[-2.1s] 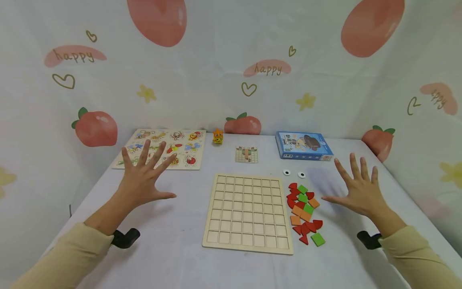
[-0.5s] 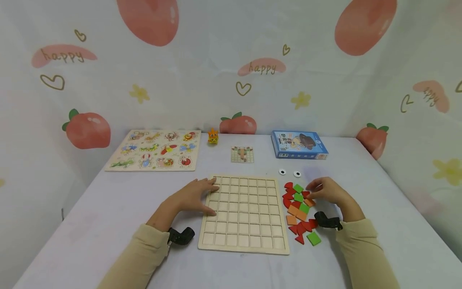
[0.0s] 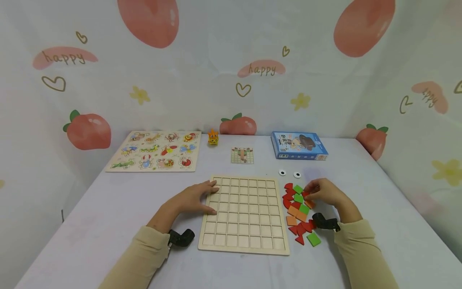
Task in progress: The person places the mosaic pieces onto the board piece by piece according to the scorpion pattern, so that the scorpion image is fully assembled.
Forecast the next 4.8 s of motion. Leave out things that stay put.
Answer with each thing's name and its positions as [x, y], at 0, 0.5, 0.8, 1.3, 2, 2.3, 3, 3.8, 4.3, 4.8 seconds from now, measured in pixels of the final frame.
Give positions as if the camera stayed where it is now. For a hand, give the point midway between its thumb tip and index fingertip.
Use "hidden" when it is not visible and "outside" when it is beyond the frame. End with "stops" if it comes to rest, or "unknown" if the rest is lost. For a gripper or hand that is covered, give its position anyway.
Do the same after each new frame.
red quarter-circle mosaic piece: [306, 194] [308, 194] [309, 192] [297, 183] [274, 176] [267, 173] [261, 181] stops
right hand: [303, 197] [304, 198] [306, 195] [295, 186] [272, 177] [265, 174] [260, 180] [260, 182] [260, 182] [274, 179]

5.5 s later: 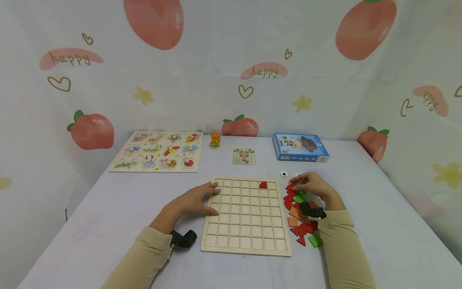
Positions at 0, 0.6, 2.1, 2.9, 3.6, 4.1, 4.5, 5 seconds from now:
red quarter-circle mosaic piece: [290, 187] [290, 187] [277, 189] [272, 193] stops
right hand: [290, 186] [289, 188] [274, 188] [271, 192] [272, 192] [281, 190] [293, 189] [300, 192]

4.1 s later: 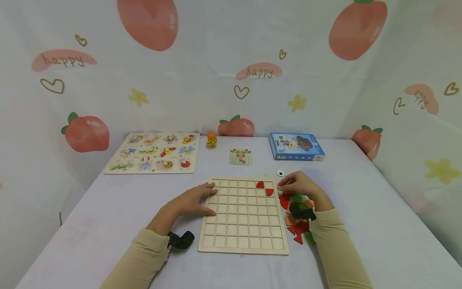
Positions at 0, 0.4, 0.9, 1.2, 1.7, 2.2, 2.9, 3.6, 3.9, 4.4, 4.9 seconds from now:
green square mosaic piece: hidden hidden [297, 191] [298, 190] [298, 190] [290, 185] [268, 186] [260, 192] stops
right hand: [277, 189] [290, 188] [296, 191] [297, 192] [297, 190] [290, 184] [267, 184] [260, 191] [259, 191] [262, 188] [281, 187]

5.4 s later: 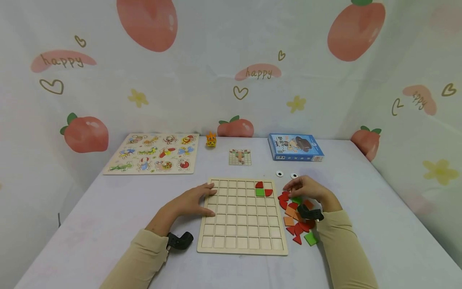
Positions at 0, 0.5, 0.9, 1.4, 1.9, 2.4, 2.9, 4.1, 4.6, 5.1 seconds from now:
red quarter-circle mosaic piece: [286, 194] [287, 193] [287, 191] [272, 187] [255, 189] [250, 192] stops
right hand: [284, 194] [286, 196] [284, 193] [270, 188] [253, 188] [248, 190] [247, 191] [247, 191] [257, 190] [280, 190]

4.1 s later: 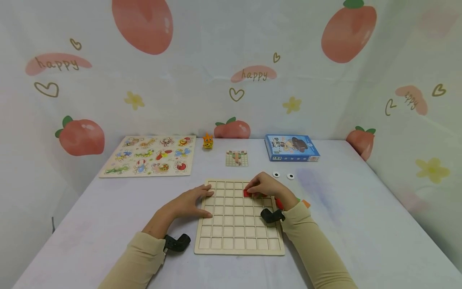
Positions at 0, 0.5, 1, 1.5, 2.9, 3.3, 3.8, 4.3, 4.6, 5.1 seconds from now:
orange square mosaic piece: [306, 204] [306, 204] [306, 204] [306, 204] [306, 205] [308, 205] [300, 199] [280, 193] [269, 189] [248, 187]
right hand: [244, 192] [254, 190] [277, 191] [297, 199] [304, 207] [306, 208] [298, 199] [279, 192] [267, 189] [247, 186]

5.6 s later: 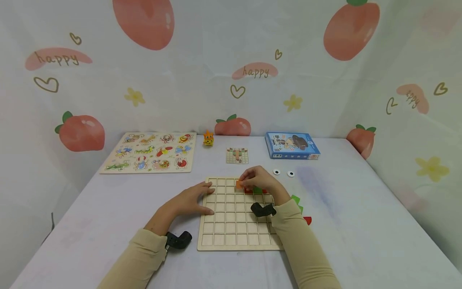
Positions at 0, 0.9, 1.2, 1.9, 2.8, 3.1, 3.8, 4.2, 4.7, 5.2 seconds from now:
red quarter-circle mosaic piece: [280, 196] [280, 196] [280, 196] [280, 196] [279, 195] [281, 194] [276, 182] [260, 181] [243, 180] [231, 188]
right hand: [238, 184] [237, 189] [237, 189] [260, 188] [279, 197] [279, 197] [271, 187] [257, 183] [239, 184] [228, 187]

